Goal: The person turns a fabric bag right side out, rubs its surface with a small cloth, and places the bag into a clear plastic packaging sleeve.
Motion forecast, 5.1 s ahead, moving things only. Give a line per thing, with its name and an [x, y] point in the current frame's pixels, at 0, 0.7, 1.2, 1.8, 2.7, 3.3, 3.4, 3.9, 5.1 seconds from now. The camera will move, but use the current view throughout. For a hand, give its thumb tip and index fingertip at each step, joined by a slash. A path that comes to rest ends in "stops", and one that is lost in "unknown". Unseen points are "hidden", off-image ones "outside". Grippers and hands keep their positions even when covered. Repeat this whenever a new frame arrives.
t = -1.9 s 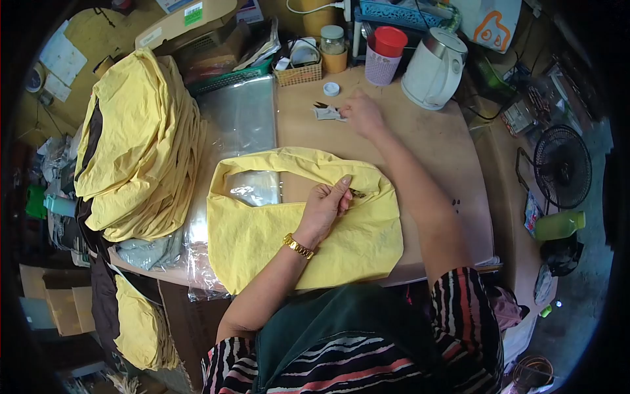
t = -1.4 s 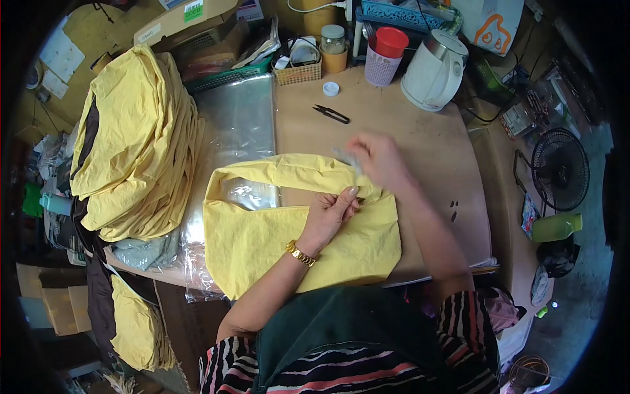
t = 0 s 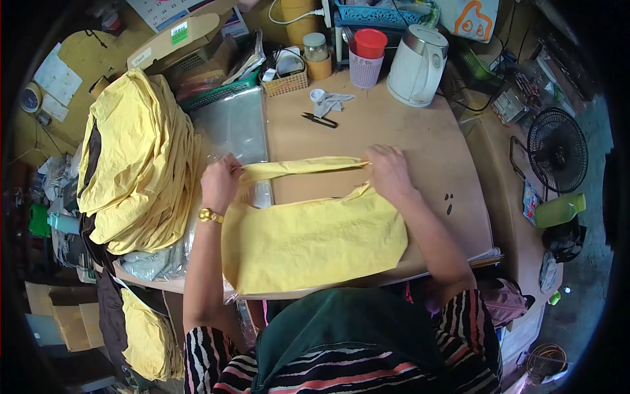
yellow fabric shoulder bag: [313, 234] [341, 213] [341, 218] [333, 217] [332, 223] [334, 222] [330, 217] [329, 240] [332, 229]
left hand: [239, 176]/[233, 166] [340, 242]/[339, 206] [406, 196]/[414, 169] [375, 242]/[388, 223] [246, 261]/[244, 260] [276, 230]/[255, 201] [320, 237]/[292, 198] [275, 294]/[279, 265] [242, 274]/[242, 269]
right hand: [368, 169]/[366, 157] [386, 207]/[400, 173] [373, 252]/[381, 219] [417, 228]/[420, 216] [374, 227]/[376, 195] [376, 225]/[383, 191] [358, 201]/[370, 174] [369, 219]/[369, 187] [367, 238]/[368, 205]

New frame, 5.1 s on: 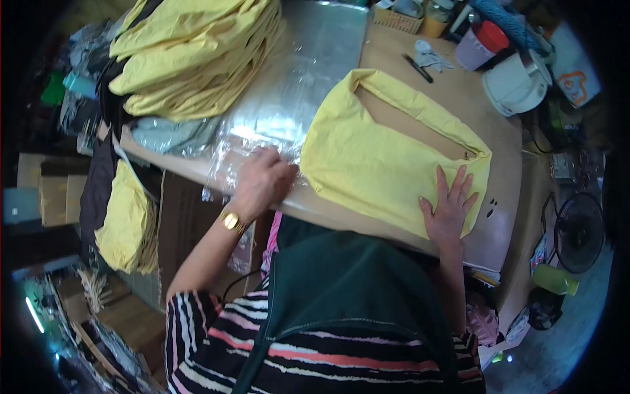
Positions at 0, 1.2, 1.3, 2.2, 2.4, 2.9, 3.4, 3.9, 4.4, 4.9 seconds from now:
yellow fabric shoulder bag: [389, 172] [416, 170] stops
clear plastic sleeve: hidden hidden hidden hidden hidden hidden [244, 148] [128, 211] [208, 209] [323, 213]
left hand: [283, 177]/[288, 171] [268, 137]/[273, 126] [265, 120]/[268, 107] [243, 118]/[240, 100] [243, 111]/[240, 104] [245, 128]/[234, 112] [249, 167]/[249, 161] [48, 318]/[43, 301] [318, 206]/[313, 192] [391, 157]/[376, 149]
right hand: [421, 197]/[438, 168] [232, 124]/[231, 118] [240, 176]/[233, 168] [255, 138]/[259, 99] [258, 137]/[259, 98] [254, 132]/[261, 91] [249, 134]/[249, 89] [240, 132]/[243, 94] [303, 153]/[298, 160] [424, 163]/[427, 164]

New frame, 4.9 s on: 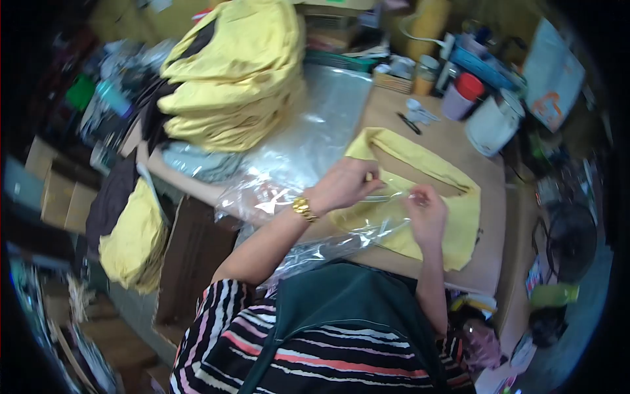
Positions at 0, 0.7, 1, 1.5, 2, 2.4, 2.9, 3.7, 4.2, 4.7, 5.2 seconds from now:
clear plastic sleeve: [330, 231] [313, 209] [276, 191] [257, 189] [269, 185] [258, 185] [260, 149] [349, 206] [371, 193] [354, 189] [367, 211]
stack of yellow and brown fabric bags: [231, 77] [231, 77] [230, 75] [214, 76] [208, 82] [206, 84] [213, 83] stops
left hand: [383, 184]/[371, 180] [191, 120]/[192, 124] [151, 115]/[180, 118] [153, 110]/[156, 108] [174, 140]/[172, 134] [164, 52]/[150, 44] [259, 53]/[252, 30] [393, 170]/[401, 180] [341, 179]/[339, 183] [344, 178]/[360, 166] [305, 265]/[320, 238]
right hand: [409, 189]/[412, 191] [389, 133]/[385, 137] [295, 80]/[295, 86] [261, 69]/[267, 63] [262, 92]/[267, 91] [260, 94]/[258, 92] [297, 56]/[298, 59] [426, 173]/[427, 174] [467, 176]/[466, 181] [440, 176]/[444, 167] [435, 179]/[430, 173]

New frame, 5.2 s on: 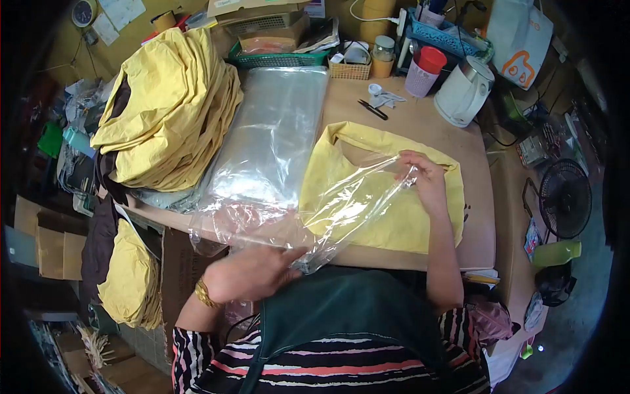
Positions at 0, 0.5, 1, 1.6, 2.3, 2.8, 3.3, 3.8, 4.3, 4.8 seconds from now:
clear plastic sleeve: [340, 217] [333, 219] [329, 217] [337, 221] [332, 229] [329, 226] [324, 223] [332, 224] [345, 236] [349, 239]
left hand: [286, 284]/[297, 253] [306, 174]/[295, 167] [319, 183]/[315, 185] [323, 173]/[337, 191] [349, 216]/[343, 211] [340, 191]/[335, 204] [288, 172]/[287, 173] [348, 185]/[336, 199] [273, 207]/[280, 205] [277, 218]/[276, 214]
right hand: [409, 166]/[402, 162] [439, 209]/[428, 201] [352, 180]/[355, 184] [343, 179]/[354, 191] [369, 172]/[365, 184] [367, 173]/[365, 176] [395, 167]/[387, 175] [351, 188]/[359, 164] [459, 263]/[441, 252] [472, 238]/[466, 238]

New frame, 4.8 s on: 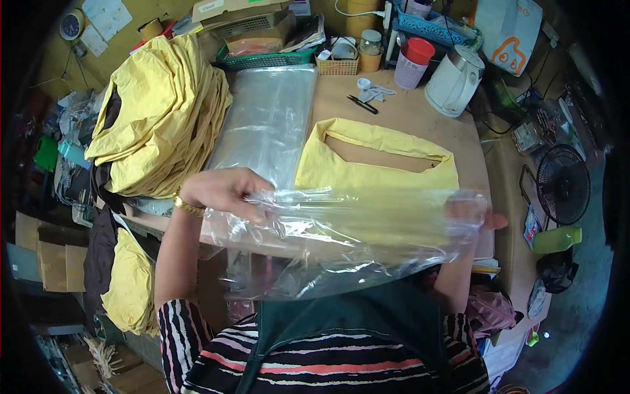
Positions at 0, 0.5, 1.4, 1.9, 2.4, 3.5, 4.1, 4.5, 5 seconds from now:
yellow fabric shoulder bag: [376, 192] [376, 192] [376, 192] [376, 192] [376, 192] [387, 197] [387, 200] [369, 198] [337, 165]
clear plastic sleeve: [340, 236] [300, 197] [344, 205] [320, 197] [317, 205] [364, 133] [375, 142] [291, 157] [222, 144]
left hand: [267, 219]/[267, 215] [236, 140]/[249, 149] [280, 219]/[294, 209] [244, 169]/[246, 173] [210, 166]/[239, 164] [376, 201]/[359, 187] [374, 234]/[349, 202] [246, 192]/[241, 177] [183, 183]/[183, 170]
right hand: [467, 230]/[461, 229] [387, 236]/[396, 239] [435, 168]/[425, 174] [404, 192]/[396, 205] [447, 191]/[426, 206] [415, 212]/[431, 189] [449, 242]/[447, 233] [354, 180]/[352, 172] [321, 159]/[324, 155]

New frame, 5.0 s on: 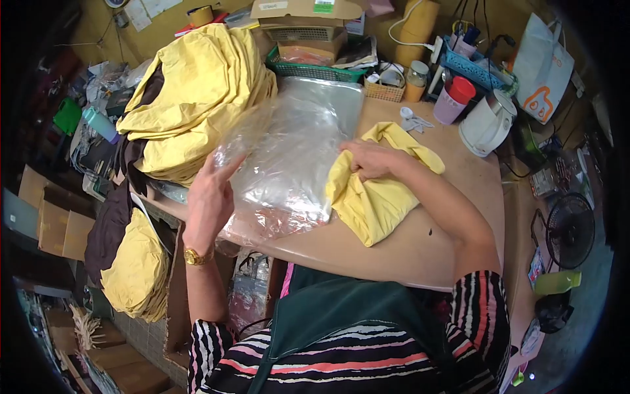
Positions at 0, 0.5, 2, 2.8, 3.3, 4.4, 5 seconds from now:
yellow fabric shoulder bag: [377, 187] [405, 217] [399, 228] [465, 218] [443, 232] [416, 216] [350, 104]
clear plastic sleeve: [281, 148] [334, 154] [409, 233] [468, 238] [449, 245] [428, 227] [397, 135]
left hand: [232, 179]/[234, 165] [303, 186]/[348, 148] [458, 194]/[453, 191] [417, 271]/[422, 258] [384, 229]/[362, 191] [378, 174]/[387, 176] [281, 88]/[297, 84]
right hand: [363, 180]/[366, 176] [427, 187]/[420, 182] [365, 228]/[366, 194] [406, 198]/[423, 169] [391, 248]/[395, 212] [410, 208]/[424, 181] [504, 185]/[497, 188]

